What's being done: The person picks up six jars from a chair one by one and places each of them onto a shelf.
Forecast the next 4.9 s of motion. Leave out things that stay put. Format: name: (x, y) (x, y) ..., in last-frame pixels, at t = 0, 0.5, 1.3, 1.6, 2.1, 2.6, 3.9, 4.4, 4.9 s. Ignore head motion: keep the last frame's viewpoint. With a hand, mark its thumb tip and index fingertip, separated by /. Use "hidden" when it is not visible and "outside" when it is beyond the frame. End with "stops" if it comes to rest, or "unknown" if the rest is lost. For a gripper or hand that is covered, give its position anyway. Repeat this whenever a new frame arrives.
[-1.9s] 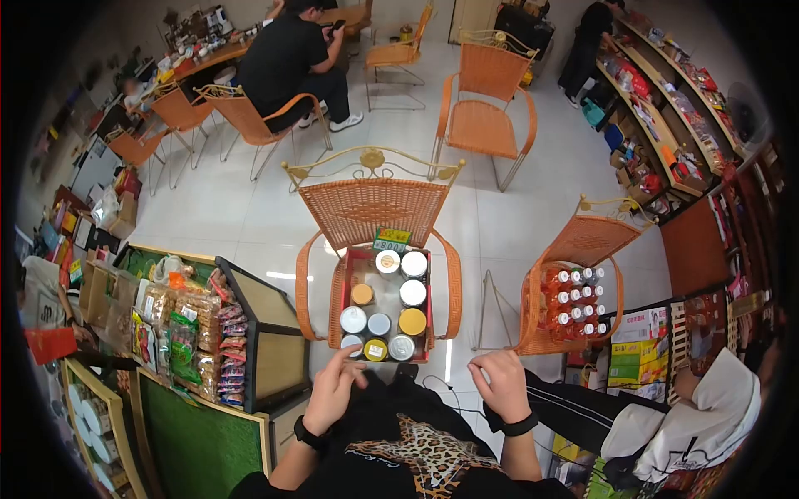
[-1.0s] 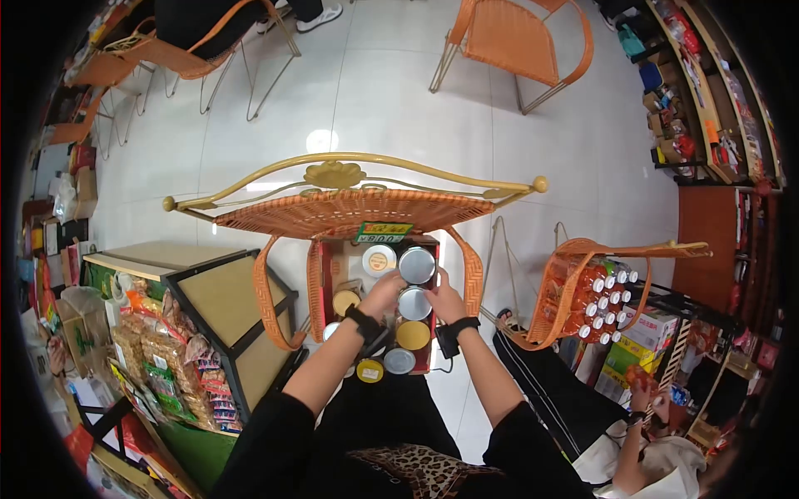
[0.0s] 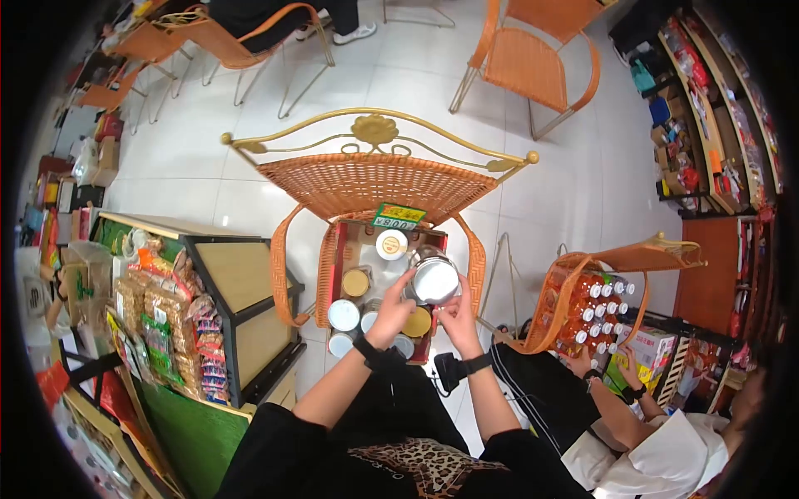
clear jar with plain silver lid: (433, 278) (425, 417) outside outside outside outside outside outside outside
left hand: (413, 305)/(414, 268) (387, 461)/(389, 434) outside outside outside outside outside outside outside
right hand: (434, 312)/(458, 275) (430, 456)/(477, 392) outside outside outside outside unknown

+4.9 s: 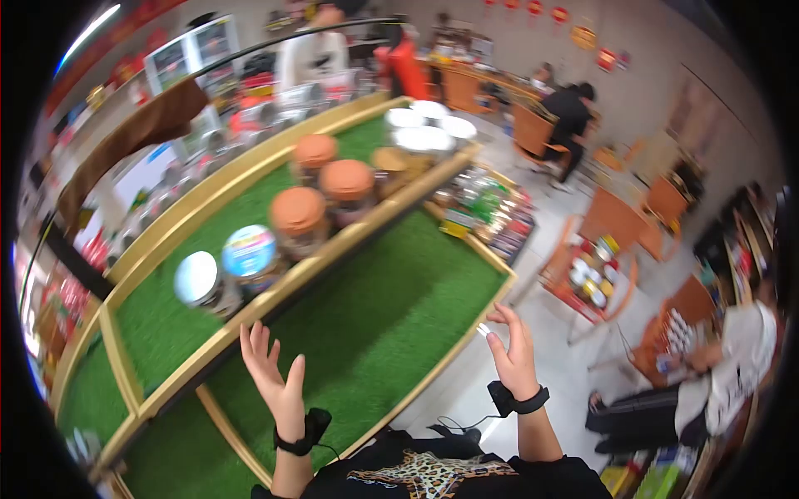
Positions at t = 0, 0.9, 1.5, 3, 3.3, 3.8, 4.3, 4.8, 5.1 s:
clear jar with plain silver lid: hidden (609, 276) (609, 276) (609, 276) (609, 276) (610, 272) (646, 251) (657, 250) (645, 266)
left hand: (296, 357)/(242, 324) (613, 354)/(615, 334) (612, 267)/(611, 249) (636, 244)/(628, 239) (615, 259)/(609, 268) (613, 265)/(612, 269) (641, 257)/(642, 241) (663, 265)/(647, 238) (657, 283)/(633, 255)
right hand: (486, 337)/(497, 306) (660, 421)/(664, 415) (673, 341)/(679, 335) (659, 266)/(663, 260) (623, 271)/(626, 265) (611, 277)/(610, 271) (649, 255)/(650, 240) (669, 262)/(661, 235) (658, 284)/(646, 246)

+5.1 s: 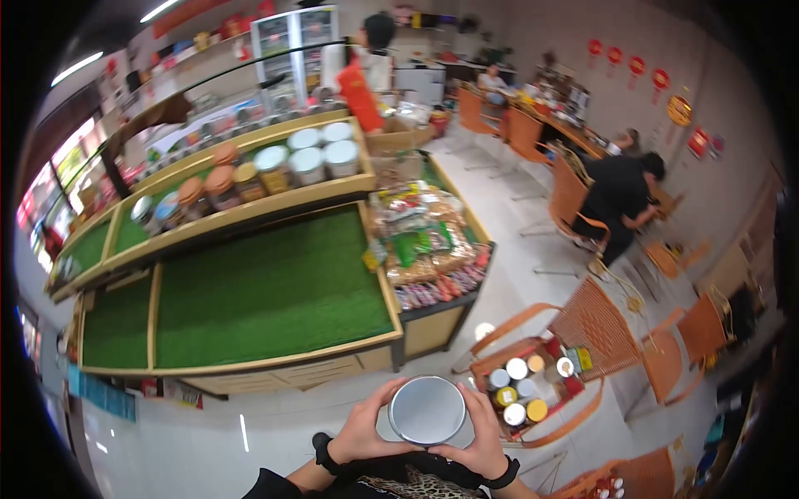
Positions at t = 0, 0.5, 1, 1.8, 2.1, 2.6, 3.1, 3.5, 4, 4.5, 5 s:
clear jar with plain silver lid: (427, 412) (214, 404) (160, 375) (153, 296) (124, 270) (106, 209) (118, 209) (123, 188) (149, 190) stops
left hand: (420, 448)/(403, 378) (216, 438)/(190, 385) (161, 401)/(144, 367) (149, 314)/(142, 297) (118, 292)/(116, 269) (90, 199)/(109, 199) (105, 196)/(120, 195) (109, 178)/(124, 177) (135, 179)/(153, 180) (107, 221)/(123, 212) (162, 326)/(172, 314)
right hand: (426, 452)/(461, 385) (219, 439)/(213, 377) (158, 399)/(158, 345) (153, 308)/(159, 277) (122, 283)/(131, 254) (110, 190)/(117, 197) (118, 185)/(126, 193) (124, 172)/(134, 173) (145, 185)/(162, 183) (128, 228)/(138, 222) (205, 437)/(212, 434)

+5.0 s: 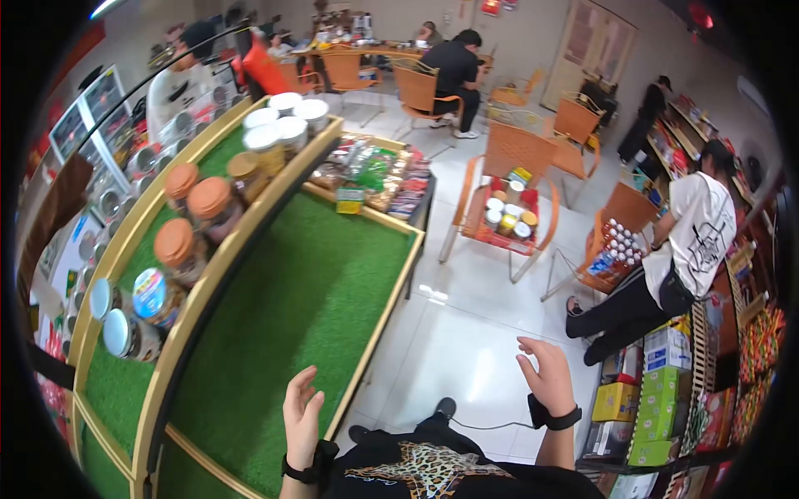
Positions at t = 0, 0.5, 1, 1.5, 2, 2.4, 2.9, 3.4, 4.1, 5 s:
jar with round label on silver lid: (514, 192) (514, 192) (514, 192) (514, 192) (514, 192) (514, 192) (514, 192) (514, 192) (515, 192) (573, 174)
left hand: (321, 397)/(313, 370) (513, 335)/(509, 312) (524, 250)/(519, 232) (507, 192)/(503, 181) (540, 168)/(536, 161) (560, 170)/(556, 163) (550, 164)/(543, 156) (519, 166)/(518, 173) (514, 189)/(511, 190) (569, 187)/(560, 169)
right hand: (517, 360)/(519, 342) (614, 360)/(618, 349) (617, 329)/(621, 320) (595, 253)/(598, 248) (610, 220)/(611, 215) (620, 216)/(621, 213) (601, 197)/(601, 195) (545, 173)/(543, 174) (516, 195)/(520, 197) (572, 188)/(575, 170)

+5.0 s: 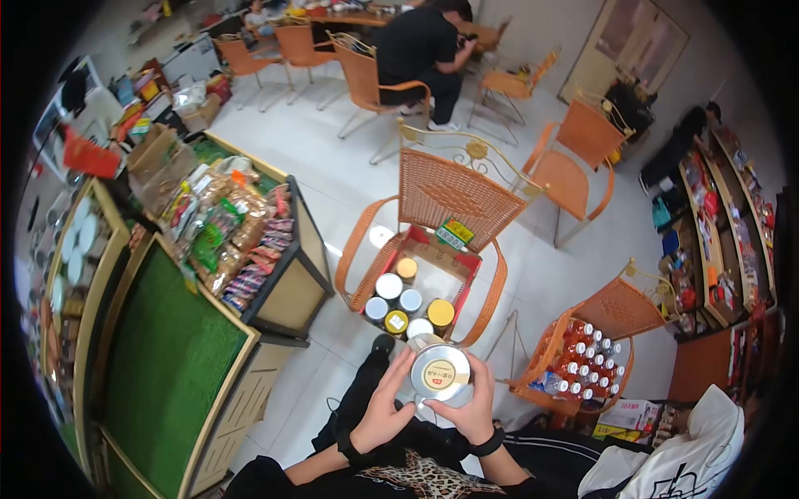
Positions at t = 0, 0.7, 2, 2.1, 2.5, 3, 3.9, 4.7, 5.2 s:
jar with round label on silver lid: (439, 377) outside hidden hidden hidden hidden hidden hidden hidden
left hand: (412, 404)/(413, 353) outside unknown
right hand: (423, 400)/(466, 352) outside unknown

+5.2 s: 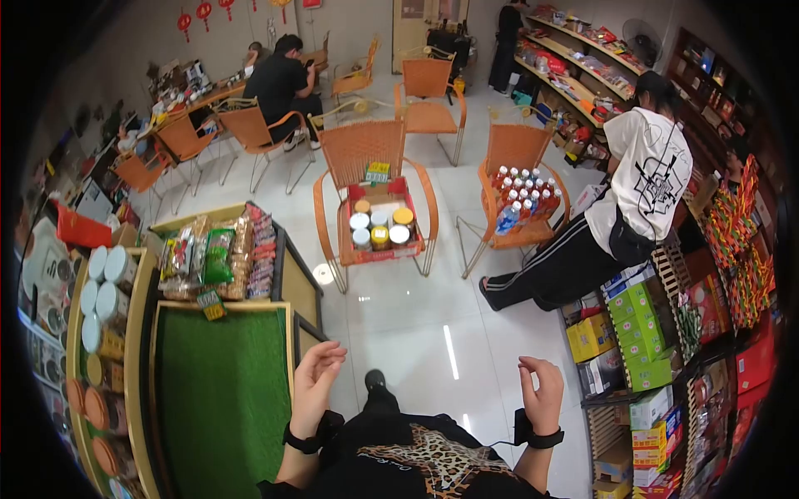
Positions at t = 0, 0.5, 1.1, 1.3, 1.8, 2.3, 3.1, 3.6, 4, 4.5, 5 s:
clear jar with wide yellow lid: (402, 218) (402, 218) (402, 218) (402, 218) (402, 218) (402, 218) (398, 200) (396, 194) (369, 246) (365, 452) outside
left hand: (337, 365)/(336, 344) (299, 284)/(299, 266) (347, 211)/(344, 197) (370, 192)/(365, 178) (386, 179)/(380, 171) (393, 204)/(395, 212) (398, 203)/(393, 204) (405, 209)/(381, 197) (393, 263)/(363, 269) (403, 443)/(378, 463) outside
right hand: (522, 370)/(523, 362) (459, 293)/(459, 286) (474, 212)/(474, 206) (488, 190)/(488, 184) (460, 170)/(459, 166) (416, 210)/(414, 201) (403, 207)/(398, 190) (408, 194)/(390, 170) (399, 247)/(356, 209) (399, 439)/(329, 428) outside

